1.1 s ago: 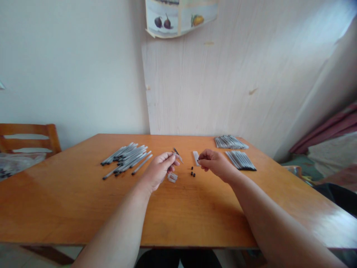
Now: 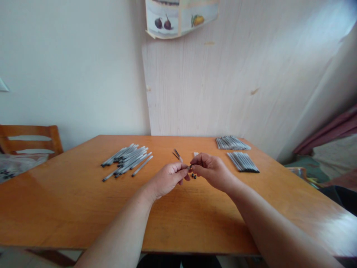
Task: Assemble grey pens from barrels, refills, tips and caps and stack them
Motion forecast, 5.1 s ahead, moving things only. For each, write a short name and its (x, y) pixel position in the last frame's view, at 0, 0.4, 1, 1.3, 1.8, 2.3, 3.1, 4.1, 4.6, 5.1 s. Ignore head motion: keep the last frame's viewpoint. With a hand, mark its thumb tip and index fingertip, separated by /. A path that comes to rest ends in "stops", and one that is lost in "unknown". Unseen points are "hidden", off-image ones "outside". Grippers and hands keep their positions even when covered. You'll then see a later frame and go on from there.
right hand: (193, 168)/(192, 167) (193, 170)/(192, 168) (193, 170)/(195, 174) (192, 166)/(197, 178) (193, 169)/(197, 175) (193, 167)/(197, 173) (194, 166)/(199, 173) (194, 161)/(199, 170) (195, 158)/(199, 168) (196, 157)/(199, 168)

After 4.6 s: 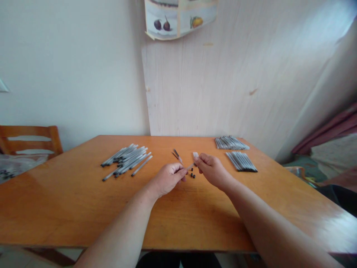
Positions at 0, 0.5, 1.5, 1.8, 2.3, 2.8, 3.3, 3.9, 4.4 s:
grey pen barrel with refill: (188, 168) (188, 168) (191, 162) (191, 162) (191, 162) (191, 162) (190, 158) (183, 160) (178, 164)
clear pen cap: hidden hidden (169, 175) (169, 176) (168, 175) (166, 165) (171, 164) (171, 162) (170, 159)
left hand: (188, 171)/(187, 177) (190, 172)/(186, 176) (166, 173)/(172, 170) (169, 176)/(172, 174) (167, 175)/(168, 175) (166, 166)/(167, 166) (170, 166)/(173, 163) (170, 161)/(168, 159) (169, 156)/(169, 156)
right hand: (194, 158)/(198, 168) (195, 157)/(198, 168) (202, 152)/(204, 159) (203, 153)/(204, 159) (202, 153)/(204, 159) (202, 153)/(203, 159) (204, 151)/(205, 154) (198, 156)/(198, 160) (185, 171)/(182, 171)

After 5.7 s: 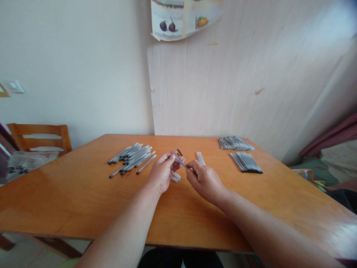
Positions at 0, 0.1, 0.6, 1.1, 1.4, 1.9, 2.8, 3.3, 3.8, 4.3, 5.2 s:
grey pen barrel with refill: (184, 165) (184, 164) (183, 162) (186, 162) (208, 148) (245, 156) hidden hidden hidden hidden hidden
clear pen cap: (177, 159) (176, 158) (174, 156) (176, 157) (199, 141) hidden hidden hidden hidden hidden hidden
left hand: (176, 156)/(176, 154) (176, 156)/(175, 152) (173, 156)/(172, 152) (175, 156)/(173, 152) (171, 155)/(168, 153) (168, 155)/(165, 154) (169, 155)/(167, 156) stops
right hand: (189, 171)/(187, 170) (189, 170)/(187, 168) (194, 169)/(193, 171) (197, 168)/(197, 171) (219, 155)/(218, 158) (246, 157)/(248, 160) (245, 163)/(250, 162) (246, 163)/(251, 163) (249, 158)/(249, 160) unknown

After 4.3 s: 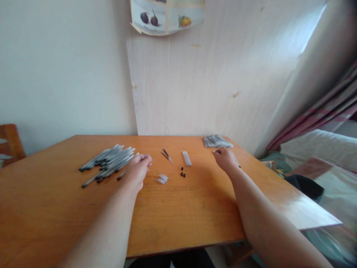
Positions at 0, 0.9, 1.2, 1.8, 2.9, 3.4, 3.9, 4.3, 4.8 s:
translucent pen barrel: (189, 159) (190, 158) (194, 158) (187, 152) (147, 152) (145, 152) (145, 153) (145, 158) (147, 156)
black ink refill: (166, 156) (166, 156) (166, 156) (166, 156) (166, 156) (166, 156) (164, 160) (157, 159) (166, 159)
left hand: (152, 157)/(150, 158) (152, 158)/(152, 159) (153, 158)/(152, 159) (158, 159)/(158, 153) (149, 156)/(150, 155) (148, 156)/(150, 155) (150, 156)/(151, 155) (151, 153)/(154, 155) (150, 152)/(150, 151)

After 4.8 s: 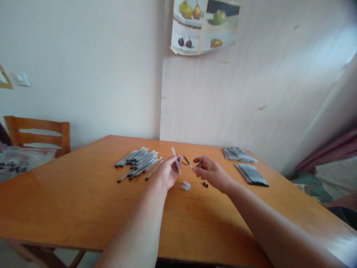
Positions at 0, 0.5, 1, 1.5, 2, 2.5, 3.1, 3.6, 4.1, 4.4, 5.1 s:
translucent pen barrel: (177, 161) (184, 165) (190, 168) (191, 170) (191, 173) (191, 172) (191, 169) (191, 169) (194, 171) (196, 173) (197, 174)
black ink refill: (196, 166) (206, 155) (215, 155) (212, 160) (203, 166) (197, 168) hidden hidden hidden hidden hidden
small black pen plug: (207, 185) (207, 185) (207, 185) (207, 185) (207, 185) (207, 185) (207, 185) (207, 185) (210, 167) (209, 166) (207, 169)
left hand: (177, 157)/(177, 157) (186, 162)/(186, 162) (193, 171)/(194, 169) (194, 172)/(195, 171) (197, 173)/(197, 173) (197, 172)/(197, 174) (194, 169)/(195, 170) (193, 170)/(195, 171) (198, 174)/(197, 175) (199, 176)/(198, 178) (200, 177)/(200, 180)
right hand: (193, 168)/(194, 164) (219, 155)/(218, 156) (232, 151)/(231, 151) (227, 153)/(225, 152) (213, 159)/(214, 161) (208, 166)/(203, 164) (212, 180)/(211, 180) (210, 186)/(209, 187) (212, 171)/(210, 168) (211, 168)/(209, 165) (209, 170)/(207, 168)

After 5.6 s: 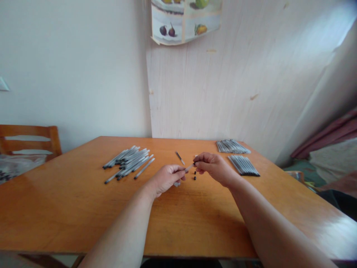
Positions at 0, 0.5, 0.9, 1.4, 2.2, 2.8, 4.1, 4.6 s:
right hand: (196, 165)/(195, 163) (196, 166)/(194, 164) (196, 167)/(196, 168) (193, 162)/(201, 174) (192, 161)/(201, 173) (194, 163)/(198, 169) (196, 161)/(199, 166) (196, 159)/(200, 166)

